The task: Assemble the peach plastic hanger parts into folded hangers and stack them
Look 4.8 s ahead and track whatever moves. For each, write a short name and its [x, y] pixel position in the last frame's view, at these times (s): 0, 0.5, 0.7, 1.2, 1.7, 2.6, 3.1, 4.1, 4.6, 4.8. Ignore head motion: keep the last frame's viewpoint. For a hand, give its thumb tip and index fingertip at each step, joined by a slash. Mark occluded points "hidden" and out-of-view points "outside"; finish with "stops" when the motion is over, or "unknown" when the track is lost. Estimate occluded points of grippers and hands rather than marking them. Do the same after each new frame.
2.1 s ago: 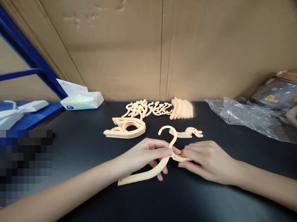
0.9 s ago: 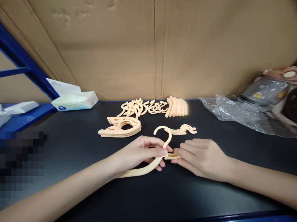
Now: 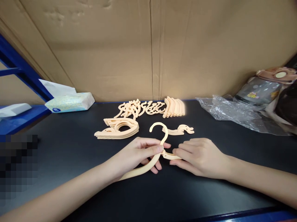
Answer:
peach hanger body with hook: [155, 158] [156, 159] [155, 160] [156, 161] [157, 160] [159, 159] [160, 159] [160, 155] stops
peach curved hanger arm: [176, 157] [175, 157] [174, 157] [174, 161] [174, 162] [176, 164] [177, 163] [179, 141] [176, 138] [176, 138]
left hand: [167, 146]/[172, 147] [168, 149]/[172, 151] [169, 152]/[171, 154] [172, 154]/[171, 159] [170, 154]/[173, 158] [167, 150]/[165, 171] [168, 150]/[166, 171] [167, 160]/[154, 165] stops
right hand: [173, 161]/[181, 159] [172, 159]/[181, 157] [172, 158]/[179, 155] [171, 163]/[181, 161] [172, 165]/[183, 165] [172, 166]/[182, 167] [172, 165]/[181, 166] [181, 154]/[180, 150] [177, 153]/[169, 142] [176, 153]/[169, 142]

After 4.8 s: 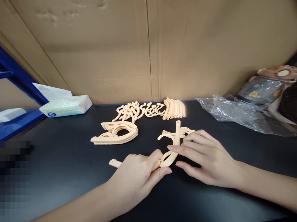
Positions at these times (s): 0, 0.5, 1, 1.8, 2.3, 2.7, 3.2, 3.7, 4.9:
peach hanger body with hook: [161, 160] [164, 167] [179, 168] [181, 160] [181, 159] [181, 157] [182, 156] stops
peach curved hanger arm: [177, 143] [177, 144] [177, 136] [178, 142] [177, 144] [177, 143] [181, 143] stops
left hand: [168, 167]/[155, 172] [172, 177]/[160, 175] [166, 174]/[169, 167] [160, 157]/[167, 153] [159, 156]/[161, 157] [158, 153]/[161, 148] [156, 150]/[159, 151] [157, 151]/[161, 152] [158, 154]/[168, 145]
right hand: [178, 161]/[170, 148] [178, 159]/[173, 152] [184, 148]/[183, 153] [186, 144]/[178, 142] [187, 145]/[182, 147] [184, 144]/[181, 146] [189, 131]/[187, 130] [191, 134]/[194, 131] [191, 135]/[196, 138]

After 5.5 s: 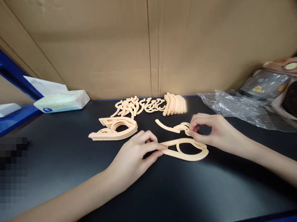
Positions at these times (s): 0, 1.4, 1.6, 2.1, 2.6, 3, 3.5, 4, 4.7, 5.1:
peach hanger body with hook: [185, 154] [177, 155] [178, 152] [181, 146] [185, 144] [183, 143] stops
peach curved hanger arm: [184, 141] [175, 143] [178, 136] [181, 128] [185, 122] [186, 126] stops
peach hanger clip: [177, 128] [157, 143] [157, 140] [152, 139] [152, 139] [157, 144] [159, 151] [158, 155] [158, 157] [159, 158]
left hand: [160, 150]/[169, 150] [155, 145]/[160, 143] [151, 141]/[153, 147] [155, 141]/[149, 148] [155, 142]/[149, 152] [159, 147]/[158, 152] [164, 155]/[158, 159] [175, 166]/[156, 160] [171, 163]/[156, 162] [168, 163]/[155, 164]
right hand: [190, 134]/[193, 137] [179, 161]/[181, 161] [184, 154]/[184, 159] [186, 153]/[185, 157] [188, 149]/[185, 156] [179, 155]/[179, 155] [180, 153]/[176, 152] [178, 156]/[173, 152] [177, 160]/[169, 152] [178, 161]/[170, 154]

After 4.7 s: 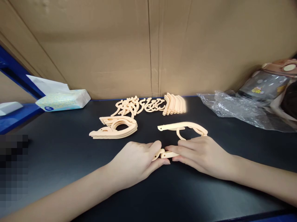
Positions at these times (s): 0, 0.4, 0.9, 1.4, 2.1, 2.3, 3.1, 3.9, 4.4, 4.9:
peach hanger body with hook: [181, 142] [181, 142] [180, 144] [181, 146] [180, 145] [180, 146] [180, 147] [178, 146] [181, 150] [184, 155]
peach curved hanger arm: [183, 125] [183, 125] [181, 128] [182, 132] [181, 131] [181, 132] [181, 132] [179, 129] [176, 129] [176, 130]
peach hanger clip: [157, 155] [158, 157] [159, 159] [159, 159] [158, 159] [159, 160] [159, 162] hidden hidden hidden
left hand: [170, 160]/[155, 160] [166, 161]/[154, 162] [165, 160]/[152, 161] [165, 160]/[150, 161] [167, 160]/[154, 162] [167, 162]/[154, 163] [167, 162]/[154, 164] [167, 164]/[158, 167] [165, 162]/[155, 166] [163, 168]/[156, 171]
right hand: [175, 158]/[168, 150] [176, 159]/[169, 152] [176, 160]/[170, 154] [176, 161]/[170, 162] [174, 160]/[171, 161] [176, 160]/[171, 160] [176, 162]/[170, 161] [176, 161]/[172, 159] [186, 140]/[185, 141] [184, 137]/[179, 139]

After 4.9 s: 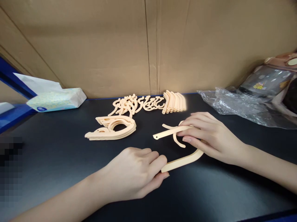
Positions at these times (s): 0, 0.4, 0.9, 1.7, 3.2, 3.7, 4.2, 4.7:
peach hanger body with hook: [186, 157] [187, 156] [185, 150] [184, 157] [173, 159] [156, 165] [149, 151] [150, 151]
peach curved hanger arm: [176, 129] [178, 127] [182, 120] [183, 120] [177, 137] [171, 153] [160, 167] [160, 165]
peach hanger clip: hidden [139, 136] [161, 135] [168, 149] [161, 139] [160, 140] stops
left hand: [164, 171]/[156, 173] [157, 170]/[160, 173] [150, 152]/[164, 153] [165, 170]/[162, 168] [154, 144]/[154, 147] [156, 150]/[155, 142] [150, 142]/[153, 141] [151, 141]/[152, 144]
right hand: [185, 137]/[180, 139] [184, 135]/[179, 136] [185, 130]/[179, 129] [186, 129]/[179, 129] [178, 154]/[173, 147] [175, 177]/[161, 160] [179, 162]/[169, 153] [189, 128]/[192, 129]

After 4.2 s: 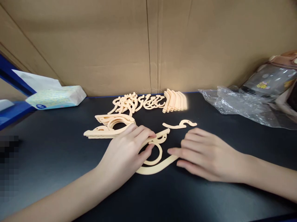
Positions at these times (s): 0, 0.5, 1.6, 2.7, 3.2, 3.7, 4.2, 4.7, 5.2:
peach hanger body with hook: [148, 150] [150, 150] [156, 146] [156, 140] [158, 140] [158, 142] [159, 143] stops
peach curved hanger arm: [160, 166] [160, 164] [163, 162] [161, 153] [166, 153] [168, 154] [169, 155] stops
peach hanger clip: [159, 141] [159, 140] [163, 134] hidden [164, 134] [164, 137] [165, 138] stops
peach hanger clip: [181, 125] [181, 128] [187, 140] [188, 143] [189, 145] [189, 147] [189, 149] [187, 152] [185, 152]
left hand: [150, 141]/[153, 139] [151, 139]/[152, 143] [167, 170]/[166, 157] [161, 155]/[159, 160] [164, 158]/[162, 156] [164, 159]/[162, 161] stops
right hand: [180, 162]/[169, 153] [190, 127]/[193, 129] [188, 141]/[186, 144] [185, 148]/[189, 155] [180, 154]/[193, 156] [182, 153]/[194, 157] [183, 154]/[192, 155] [185, 155]/[194, 155] [183, 156]/[193, 152]

